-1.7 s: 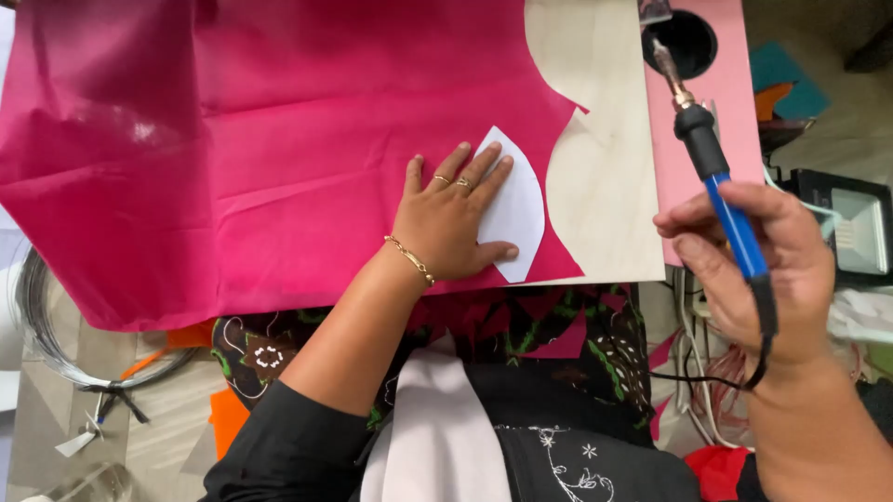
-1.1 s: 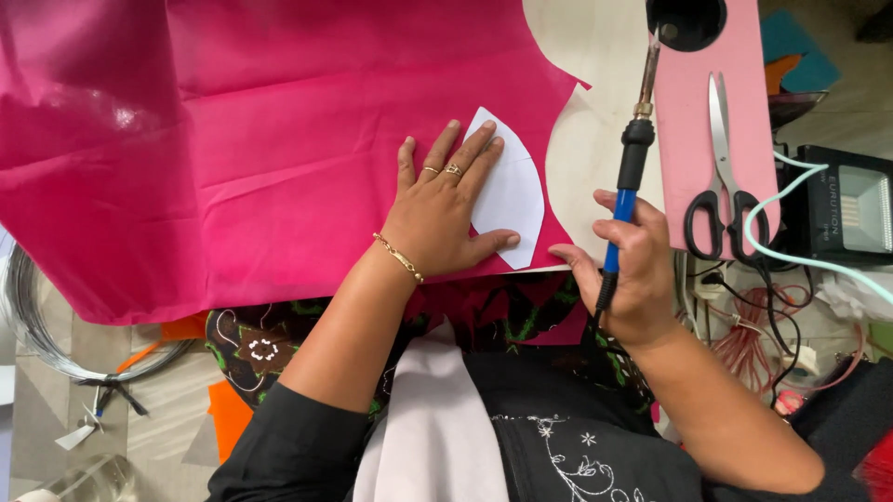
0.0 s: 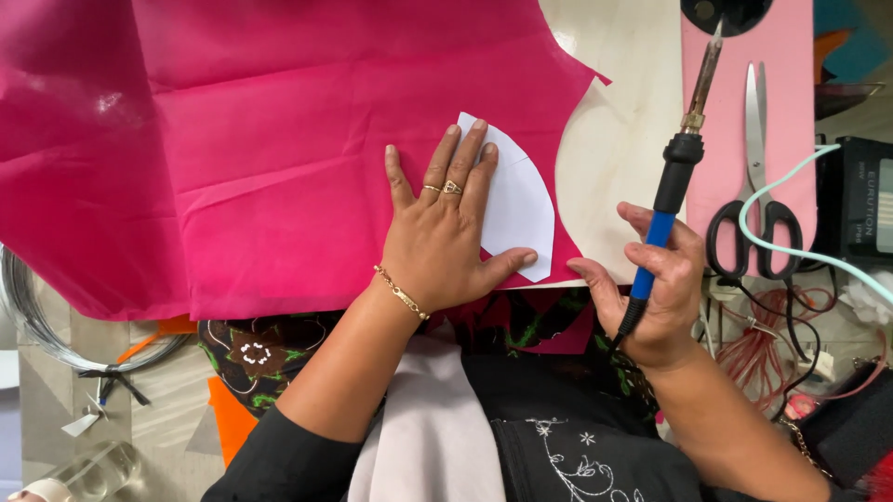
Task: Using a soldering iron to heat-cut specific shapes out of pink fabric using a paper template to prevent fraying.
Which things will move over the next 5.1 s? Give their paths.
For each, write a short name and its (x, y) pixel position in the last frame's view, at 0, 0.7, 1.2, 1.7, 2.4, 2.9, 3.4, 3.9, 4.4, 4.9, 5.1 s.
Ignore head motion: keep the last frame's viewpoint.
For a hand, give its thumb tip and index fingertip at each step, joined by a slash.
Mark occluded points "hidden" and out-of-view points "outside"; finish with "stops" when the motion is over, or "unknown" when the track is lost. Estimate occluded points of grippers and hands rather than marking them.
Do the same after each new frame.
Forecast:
blue and black soldering iron: (670, 192) (681, 221) (705, 200) (658, 154) (593, 126) (581, 127) (579, 127) (566, 109) (561, 88) (578, 104) (581, 106)
left hand: (540, 255)/(492, 144) (541, 252)/(493, 143) (540, 253)/(491, 140) (536, 269)/(485, 138) (541, 275)/(478, 135) stops
right hand: (570, 269)/(634, 254) (663, 270)/(695, 227) (686, 206)/(709, 198) (622, 153)/(659, 140) (559, 129)/(580, 113) (552, 132)/(570, 113) (550, 133)/(568, 114) (533, 126)/(548, 99) (529, 107)/(544, 86) (549, 120)/(561, 97) (552, 123)/(564, 101)

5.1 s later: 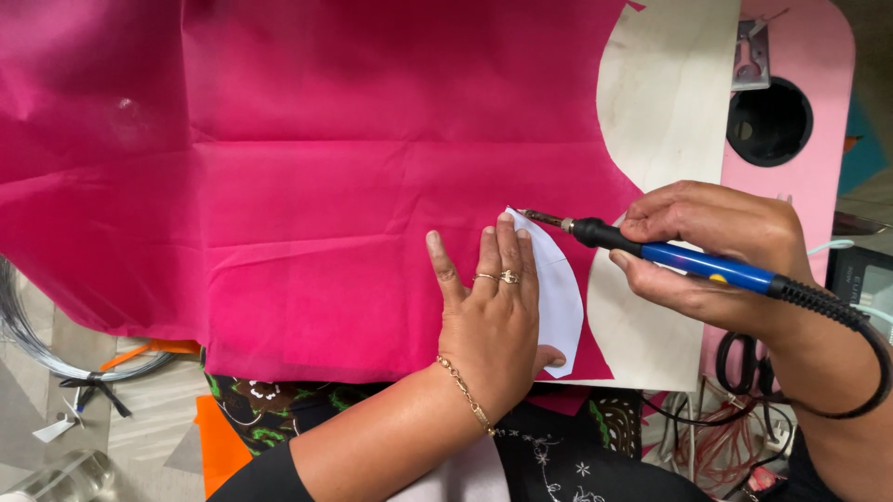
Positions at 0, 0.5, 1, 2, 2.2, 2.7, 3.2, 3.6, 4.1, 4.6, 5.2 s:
blue and black soldering iron: (645, 251) (655, 259) (660, 266) (683, 284) (684, 284) (688, 296) (697, 312) (700, 325) (699, 339) (699, 354) (698, 376)
left hand: (562, 364)/(526, 231) (562, 363)/(527, 232) (562, 363)/(525, 231) (562, 362)/(529, 232) (565, 362)/(538, 243) (560, 364)/(543, 242) (561, 362)/(542, 241) (561, 360)/(547, 243) (560, 360)/(553, 259) (560, 361)/(553, 259) (561, 362)/(564, 269)
right hand: (613, 259)/(629, 242) (624, 265)/(640, 249) (628, 278)/(648, 256) (651, 292)/(675, 274) (651, 297)/(670, 273) (660, 308)/(678, 284) (668, 318)/(690, 297) (667, 328)/(690, 308) (672, 337)/(691, 321) (677, 345)/(692, 331) (668, 364)/(692, 358)

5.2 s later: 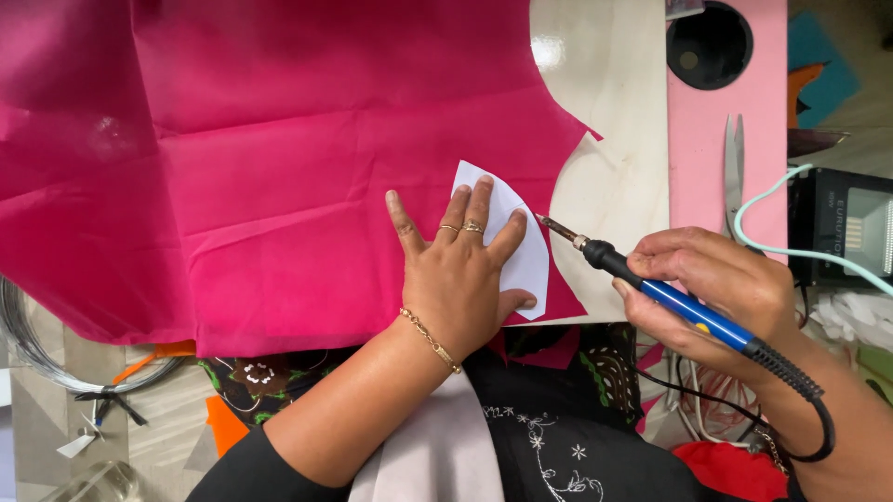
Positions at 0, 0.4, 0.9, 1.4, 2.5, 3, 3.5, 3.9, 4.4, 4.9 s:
blue and black soldering iron: (645, 286) (646, 299) (644, 312) (642, 323) (644, 357) (642, 369) (631, 383) (628, 394) (614, 397) (606, 396)
left hand: (532, 306)/(521, 213) (534, 305)/(525, 219) (535, 306)/(525, 220) (537, 305)/(531, 224) (535, 301)/(533, 235) (532, 303)/(530, 240) (526, 303)/(521, 252) stops
right hand: (617, 280)/(637, 269) (621, 293)/(639, 282) (620, 305)/(637, 299) (617, 315)/(635, 310) (618, 348)/(638, 342) (615, 360)/(635, 355) (607, 370)/(628, 371) (603, 375)/(625, 382) (598, 374)/(617, 387) (588, 374)/(605, 382)

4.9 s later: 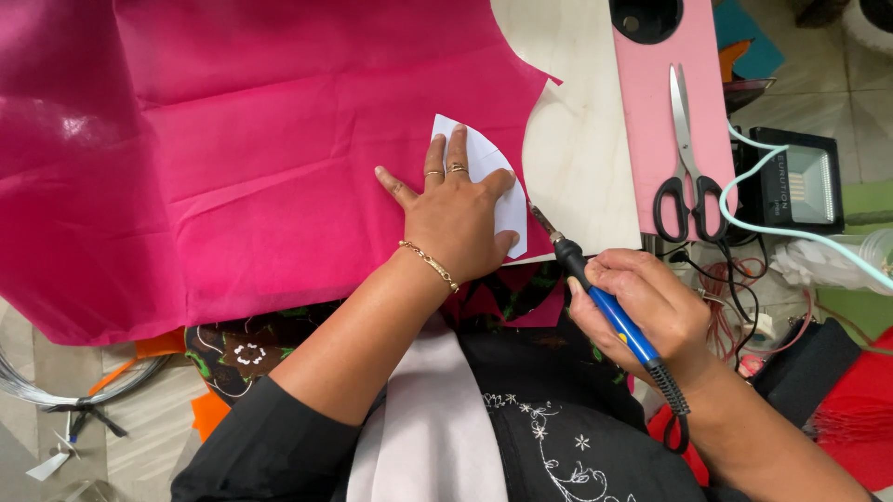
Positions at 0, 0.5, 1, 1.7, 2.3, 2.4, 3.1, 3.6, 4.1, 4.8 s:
blue and black soldering iron: (594, 291) (582, 300) (575, 308) (570, 327) (568, 340) (568, 344) (567, 363) (574, 370) (617, 256) (597, 207)
pink fabric sheet: (258, 146) (258, 146) (258, 146) (258, 146) (258, 146) (258, 146) (258, 146) (258, 146) (258, 146) (273, 169)
right hand: (575, 276)/(592, 278) (570, 281)/(581, 287) (565, 294)/(574, 294) (556, 313)/(571, 316) (553, 326)/(568, 329) (552, 329)/(567, 330) (551, 350)/(567, 352) (557, 356)/(573, 359) (574, 254)/(594, 245) (533, 231)/(578, 197)

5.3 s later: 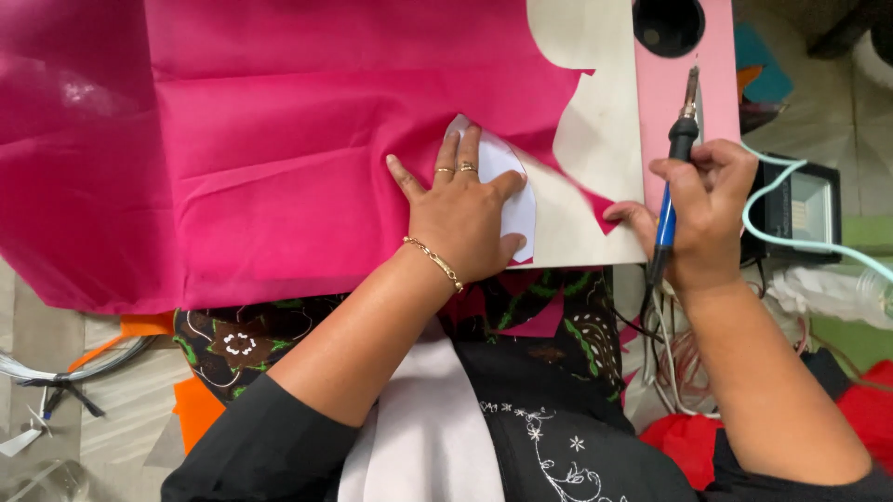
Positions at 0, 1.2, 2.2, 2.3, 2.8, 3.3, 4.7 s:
blue and black soldering iron: (673, 181) outside (502, 17) (488, 42) (467, 82) stops
pink fabric sheet: (279, 151) (223, 124) stops
left hand: (518, 244)/(517, 186) (533, 248)/(508, 177) (569, 260)/(502, 179) (569, 262)/(504, 181) (571, 263)/(501, 181) stops
right hand: (601, 206)/(659, 164) outside (467, 60)/(481, 39) (456, 81)/(471, 58) (445, 112)/(447, 104) (443, 115)/(448, 106) (447, 107)/(452, 99)

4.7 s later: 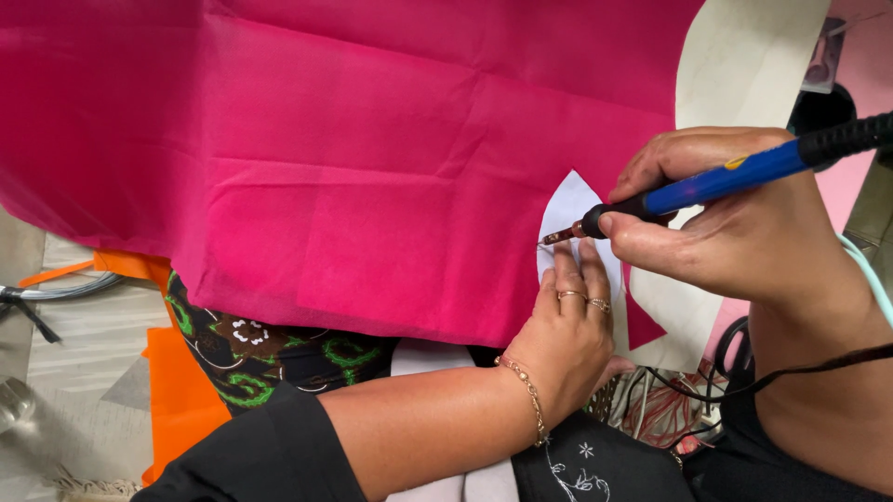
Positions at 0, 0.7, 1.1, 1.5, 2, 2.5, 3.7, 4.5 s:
blue and black soldering iron: (650, 202) (656, 192) (663, 184) (667, 175) (674, 165) (682, 155) (701, 137) (713, 128)
left hand: (634, 363)/(600, 260) (645, 358)/(594, 259) (649, 357)/(594, 262) (654, 358)/(598, 263) (658, 352)/(600, 263) (658, 347)/(598, 254) (660, 337)/(598, 272) (667, 328)/(609, 218)
right hand: (606, 212)/(618, 210) (610, 200)/(630, 194) (607, 195)/(637, 189) (608, 188)/(641, 178) (617, 177)/(648, 167) (625, 165)/(651, 155) (638, 146)/(667, 136) (651, 132)/(677, 125)

